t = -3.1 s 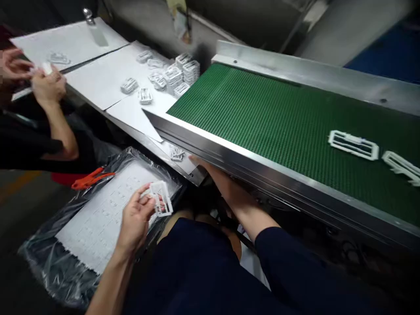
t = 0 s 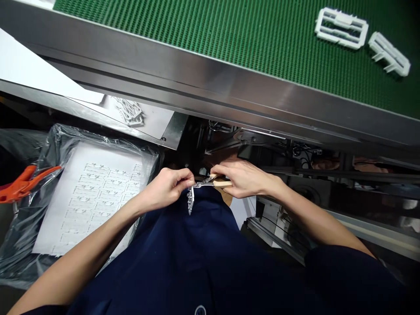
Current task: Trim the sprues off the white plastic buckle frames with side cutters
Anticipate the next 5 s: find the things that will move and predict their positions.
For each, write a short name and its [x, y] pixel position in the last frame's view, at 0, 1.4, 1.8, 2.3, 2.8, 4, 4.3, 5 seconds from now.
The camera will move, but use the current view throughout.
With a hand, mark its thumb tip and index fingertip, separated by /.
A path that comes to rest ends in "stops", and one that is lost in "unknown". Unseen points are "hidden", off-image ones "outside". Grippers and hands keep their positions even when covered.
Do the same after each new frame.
side cutters with tan handles: [214, 181] [226, 175] [228, 175] [220, 192] [221, 190] [230, 174] [227, 174] [222, 180]
white plastic buckle frame: [191, 199] [193, 192] [194, 191] [197, 197] [198, 196] [200, 183] [188, 181] [192, 189]
left hand: [192, 182]/[192, 188] [193, 191]/[195, 172] [196, 196]/[196, 174] [204, 207]/[205, 184] [205, 207]/[206, 186] [204, 193]/[205, 175] [183, 159]/[202, 164] [193, 170]/[208, 176]
right hand: [225, 185]/[214, 179] [230, 182]/[228, 172] [232, 181]/[228, 172] [227, 196]/[223, 184] [226, 195]/[223, 183] [227, 183]/[223, 184] [230, 179]/[227, 170] [227, 183]/[222, 177]

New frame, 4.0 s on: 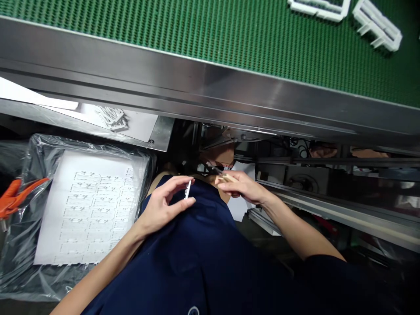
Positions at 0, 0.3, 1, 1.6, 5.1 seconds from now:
side cutters with tan handles: [221, 175] [219, 175] [213, 182] [229, 166] [384, 155]
white plastic buckle frame: [188, 189] [175, 189] [180, 196] [179, 185] [215, 63]
white plastic buckle frame: [319, 6] [319, 6] [319, 6] [319, 6] [244, 135]
left hand: [192, 200]/[193, 180] [168, 166]/[189, 169] [180, 176]/[197, 181] [172, 166]/[193, 162] [242, 113]/[243, 101]
right hand: [218, 186]/[215, 186] [222, 180]/[219, 171] [219, 185]/[213, 179] [224, 171]/[224, 163] [343, 159]/[341, 149]

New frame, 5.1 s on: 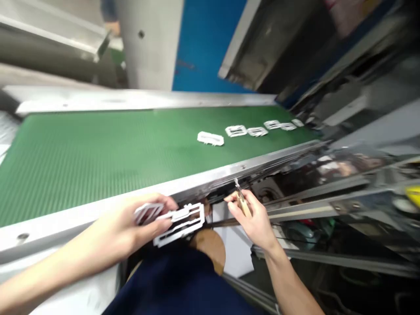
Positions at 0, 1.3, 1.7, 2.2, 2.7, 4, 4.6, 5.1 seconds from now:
side cutters with tan handles: [241, 198] [199, 216] [196, 221] [192, 236] [189, 238] [190, 255] [200, 237] [197, 235]
white plastic buckle frame: [148, 213] [142, 274] [141, 280] [136, 266] [130, 273] hidden [160, 256] [157, 269]
white plastic buckle frame: [179, 224] [176, 244] [177, 245] [175, 262] [170, 262] [177, 274] [176, 274] [165, 262]
left hand: [167, 227]/[168, 215] [161, 249]/[160, 248] [159, 253]/[159, 251] [154, 246]/[156, 251] [150, 263]/[149, 271] [171, 257]/[169, 266] [175, 255]/[177, 253] [159, 232]/[179, 237]
right hand: [230, 208]/[230, 199] [193, 222]/[192, 227] [186, 237]/[189, 228] [184, 255]/[187, 244] [180, 254]/[182, 245] [203, 250]/[197, 246] [208, 240]/[210, 240] [201, 238]/[199, 231]

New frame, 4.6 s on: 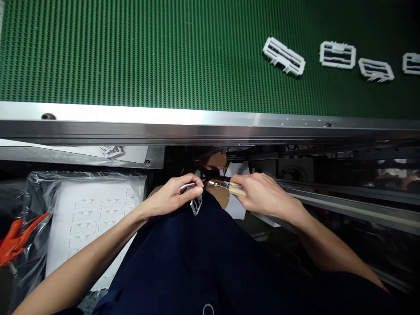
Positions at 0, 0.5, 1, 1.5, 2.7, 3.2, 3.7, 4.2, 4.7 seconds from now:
side cutters with tan handles: [227, 186] [224, 182] [219, 186] [224, 177] [213, 187] [234, 182] [182, 207] [295, 23] hidden
white plastic buckle frame: [187, 186] [182, 195] [184, 198] [182, 189] [177, 193] [177, 191] [173, 198] [170, 204] [143, 214]
white plastic buckle frame: [196, 203] [190, 191] [192, 195] [188, 186] [186, 189] [205, 181] [190, 192] [176, 201] [152, 210]
white plastic buckle frame: [284, 56] [284, 56] [284, 56] [284, 56] [284, 56] [284, 56] [284, 56] [275, 43] [286, 142]
left hand: [202, 192]/[203, 190] [189, 165]/[206, 177] [192, 170]/[209, 184] [186, 160]/[202, 168] [176, 162]/[196, 166] [181, 166]/[190, 167] [199, 175]/[200, 175] [176, 176]/[181, 172] [165, 173]/[181, 177]
right hand: [236, 191]/[238, 192] [228, 186]/[227, 179] [224, 188]/[224, 185] [217, 182]/[218, 182] [198, 203]/[203, 196] [217, 194]/[222, 188] [190, 211]/[188, 206] [283, 63]/[297, 47] [308, 172]/[313, 114]

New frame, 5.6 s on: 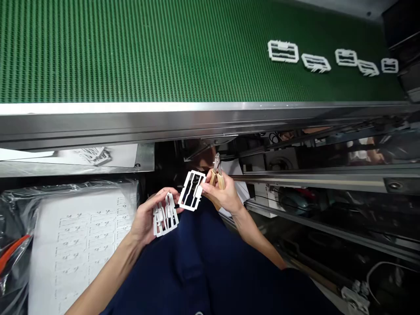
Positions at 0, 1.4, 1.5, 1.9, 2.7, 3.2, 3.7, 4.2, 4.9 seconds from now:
side cutters with tan handles: [217, 172] [199, 172] [198, 172] [193, 176] [206, 192] [207, 192] [211, 178] [208, 175] [207, 179]
white plastic buckle frame: [162, 218] [156, 186] [157, 184] [161, 187] [170, 191] [175, 191] [171, 186] [164, 200] [166, 202]
white plastic buckle frame: [169, 214] [160, 184] [161, 182] [164, 185] [172, 190] [177, 189] [173, 184] [167, 199] [169, 201]
white plastic buckle frame: [192, 190] [185, 195] [184, 196] [181, 202] [188, 210] [191, 210] [188, 204] [190, 190] [180, 197]
left hand: [171, 193]/[177, 193] [177, 184]/[175, 186] [178, 185]/[175, 187] [175, 186]/[170, 191] [187, 192]/[185, 198] [187, 193]/[185, 199] [188, 186]/[185, 191] [180, 172]/[187, 172] [177, 180]/[189, 179]
right hand: [203, 188]/[209, 181] [189, 185]/[192, 179] [187, 186]/[191, 180] [184, 192]/[188, 186] [216, 195]/[208, 188] [223, 191]/[217, 187] [216, 185]/[221, 184] [192, 187]/[199, 183] [213, 183]/[209, 177]

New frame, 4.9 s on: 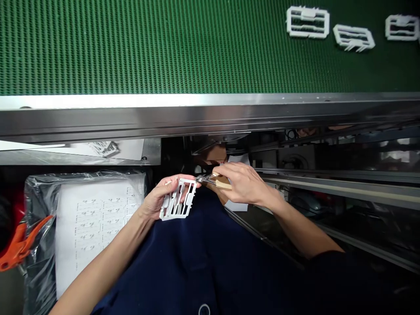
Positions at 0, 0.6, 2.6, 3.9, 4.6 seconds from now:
side cutters with tan handles: [213, 179] [215, 182] outside [202, 171] [196, 196]
white plastic buckle frame: [168, 203] [169, 205] hidden [149, 198] [155, 195]
white plastic buckle frame: [172, 201] [173, 203] hidden [152, 195] [158, 193]
white plastic buckle frame: [183, 198] [186, 200] hidden [154, 193] [160, 193]
white plastic buckle frame: [308, 22] [308, 22] [297, 20] [184, 194] [174, 218]
right hand: [219, 184]/[215, 177] [226, 183]/[224, 184] [313, 16]/outside [191, 191]/[198, 183] [199, 204]/[195, 198]

